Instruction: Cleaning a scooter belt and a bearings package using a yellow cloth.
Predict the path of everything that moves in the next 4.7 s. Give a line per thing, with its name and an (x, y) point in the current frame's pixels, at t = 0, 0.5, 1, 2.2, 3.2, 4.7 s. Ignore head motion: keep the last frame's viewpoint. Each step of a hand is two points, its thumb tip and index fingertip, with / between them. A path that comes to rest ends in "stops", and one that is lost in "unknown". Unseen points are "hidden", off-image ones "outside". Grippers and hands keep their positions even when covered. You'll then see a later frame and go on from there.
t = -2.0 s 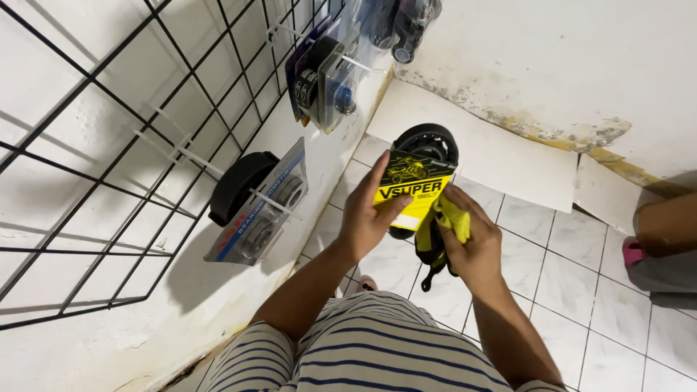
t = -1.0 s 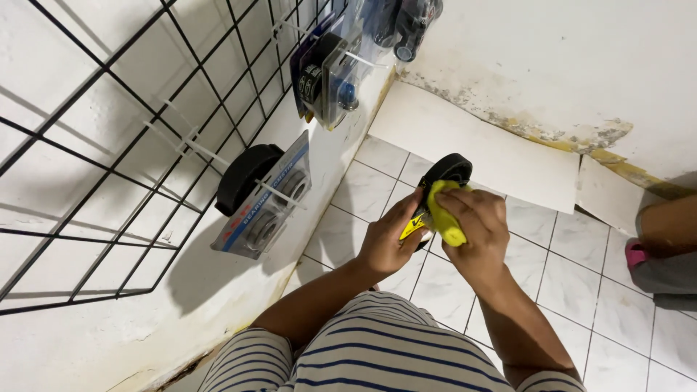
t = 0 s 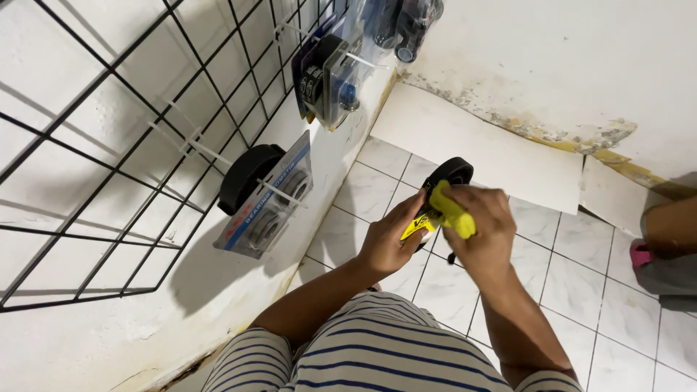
yellow and black cloth: (452, 211) (481, 209) (463, 209) (464, 221) (451, 195) (466, 188)
left hand: (423, 228)/(424, 193) (421, 226)/(422, 189) (422, 229)/(422, 191) (416, 212)/(402, 167) (405, 216)/(428, 203) (404, 215)/(426, 199)
right hand: (440, 212)/(447, 191) (470, 202)/(476, 190) (455, 202)/(456, 194) (438, 208)/(457, 192) (447, 187)/(442, 176) (457, 177)/(457, 163)

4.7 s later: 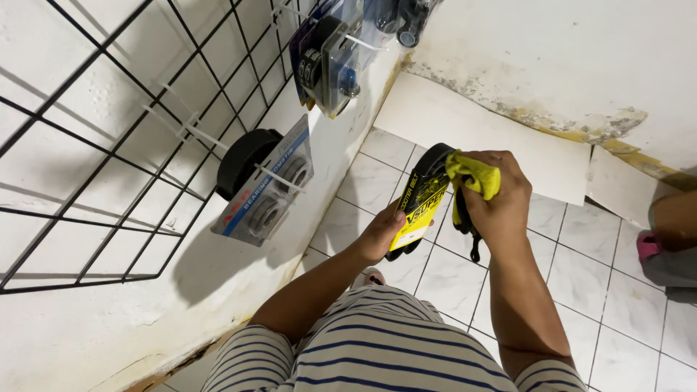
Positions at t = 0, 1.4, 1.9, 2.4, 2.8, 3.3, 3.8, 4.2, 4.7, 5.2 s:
black scooter belt in yellow sleeve: (420, 204) (414, 182) (419, 179) (411, 209) (416, 199) (411, 184) (413, 181) (414, 183) (413, 188) (410, 191)
yellow and black cloth: (472, 183) (437, 212) (455, 229) (467, 225) (489, 196) (458, 191) (458, 198) (467, 207) (478, 206) (490, 218)
left hand: (407, 209)/(430, 193) (386, 184)/(415, 187) (416, 184)/(421, 163) (411, 215)/(418, 171) (407, 208)/(418, 182) (399, 195)/(415, 173) (400, 192)/(416, 173) (400, 194)/(415, 176) (398, 194)/(414, 183) (394, 193)/(412, 186)
right hand: (463, 172)/(463, 158) (427, 212)/(427, 194) (430, 234)/(446, 213) (459, 217)/(465, 202) (478, 190)/(492, 174) (451, 182)/(447, 174) (440, 197)/(436, 188) (451, 218)/(451, 209) (470, 196)/(468, 178) (486, 210)/(484, 190)

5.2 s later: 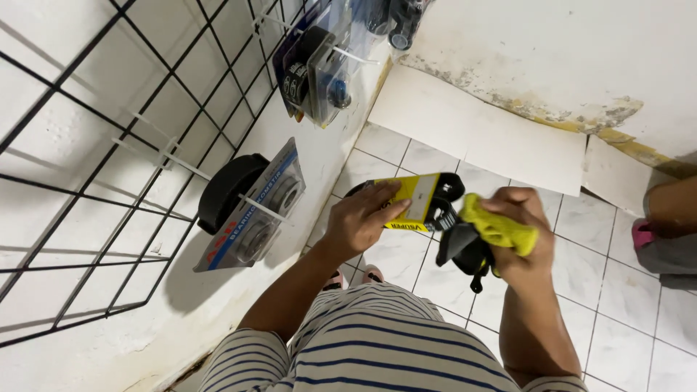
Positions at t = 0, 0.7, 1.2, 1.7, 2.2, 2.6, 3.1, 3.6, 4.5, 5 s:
black scooter belt in yellow sleeve: (404, 203) (401, 202) (402, 189) (404, 201) (397, 199) (408, 220) (409, 233) (407, 222) (413, 224) (416, 222)
yellow and black cloth: (487, 232) (487, 236) (463, 238) (471, 236) (473, 242) (482, 241) (481, 227) (475, 214) (480, 212) (474, 215)
left hand: (388, 205)/(407, 198) (385, 206)/(406, 201) (385, 198)/(401, 186) (389, 207)/(407, 198) (379, 206)/(398, 198) (395, 221)/(408, 215) (396, 251)/(406, 224) (396, 240)/(405, 215) (401, 244)/(410, 216) (403, 242)/(410, 214)
right hand: (482, 222)/(481, 203) (481, 229)/(471, 211) (446, 238)/(436, 234) (466, 224)/(461, 219) (464, 238)/(456, 222) (472, 235)/(467, 218) (479, 223)/(464, 214) (474, 211)/(464, 194) (472, 206)/(473, 192) (464, 213)/(468, 194)

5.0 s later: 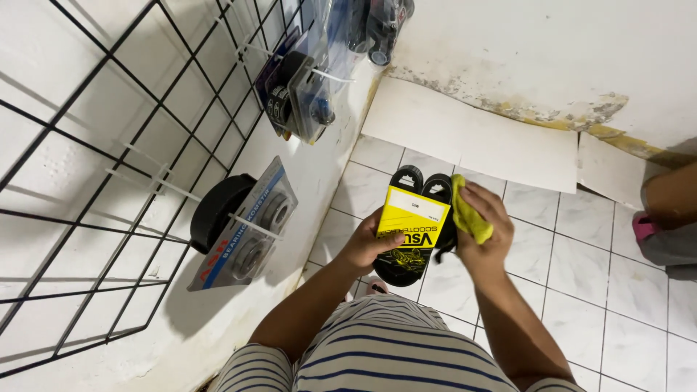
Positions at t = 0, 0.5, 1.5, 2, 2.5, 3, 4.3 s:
yellow and black cloth: (466, 213) (465, 234) (464, 213) (471, 224) (462, 219) (456, 224) (449, 226)
left hand: (400, 244)/(405, 217) (407, 242)/(411, 219) (414, 241)/(410, 213) (413, 234)/(407, 208) (413, 233)/(407, 208) (410, 233)/(406, 208) (403, 233)/(398, 205)
right hand: (456, 212)/(458, 193) (447, 231)/(456, 215) (464, 204)/(464, 191) (467, 214)/(467, 199) (461, 212)/(462, 196) (458, 215)/(451, 200) (442, 217)/(436, 201)

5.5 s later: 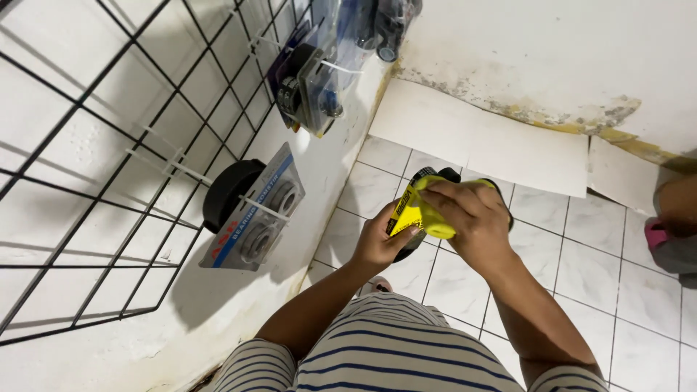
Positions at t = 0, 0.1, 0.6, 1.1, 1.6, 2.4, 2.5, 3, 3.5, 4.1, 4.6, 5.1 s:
yellow and black cloth: (441, 209) (445, 204) (442, 206) (472, 223) (444, 216) (442, 203) (452, 201) (455, 202) (460, 206) (453, 213) (453, 210) (451, 204)
left hand: (412, 230)/(410, 201) (410, 226)/(405, 197) (415, 229)/(412, 201) (415, 230)/(411, 196) (398, 218)/(422, 205) (407, 223)/(431, 235) (390, 226)/(406, 233) (386, 221)/(406, 227) (380, 224)/(406, 223) (400, 230)/(426, 232) (375, 209)/(411, 208) (390, 214)/(421, 212)
right hand: (438, 204)/(422, 194) (444, 203)/(432, 189) (439, 205)/(429, 192) (472, 209)/(476, 201) (437, 212)/(435, 192) (436, 196)/(431, 182) (444, 190)/(439, 179) (448, 191)/(442, 181) (453, 193)/(444, 184) (441, 208)/(438, 195) (450, 209)/(450, 188) (451, 198)/(444, 184)

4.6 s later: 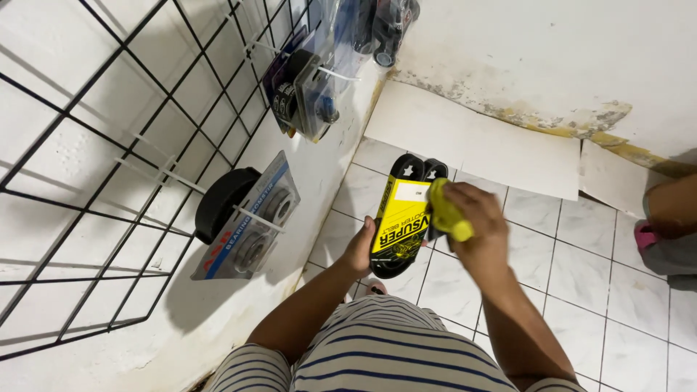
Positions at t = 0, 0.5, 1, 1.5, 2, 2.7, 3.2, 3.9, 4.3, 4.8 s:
black scooter belt in yellow sleeve: (405, 216) (412, 218) (415, 219) (419, 220) (415, 220) (413, 207) (411, 206) (398, 195) (397, 199) (405, 200)
yellow and black cloth: (448, 212) (446, 207) (439, 211) (440, 211) (434, 209) (415, 239) (427, 229) (428, 251) (439, 242) (449, 234)
left hand: (370, 211)/(406, 211) (385, 217)/(415, 214) (387, 225)/(414, 229) (399, 227)/(427, 225) (395, 225)/(425, 225) (382, 215)/(407, 212) (379, 212)/(408, 205) (364, 198)/(396, 190) (360, 197)/(398, 193) (366, 198)/(405, 195)
right hand: (445, 211)/(444, 191) (445, 200)/(439, 186) (434, 207)/(430, 191) (432, 207)/(426, 190) (426, 205)/(422, 190) (398, 243)/(402, 231) (411, 231)/(418, 218) (422, 250)/(417, 238) (431, 242)/(424, 221) (439, 226)/(438, 208)

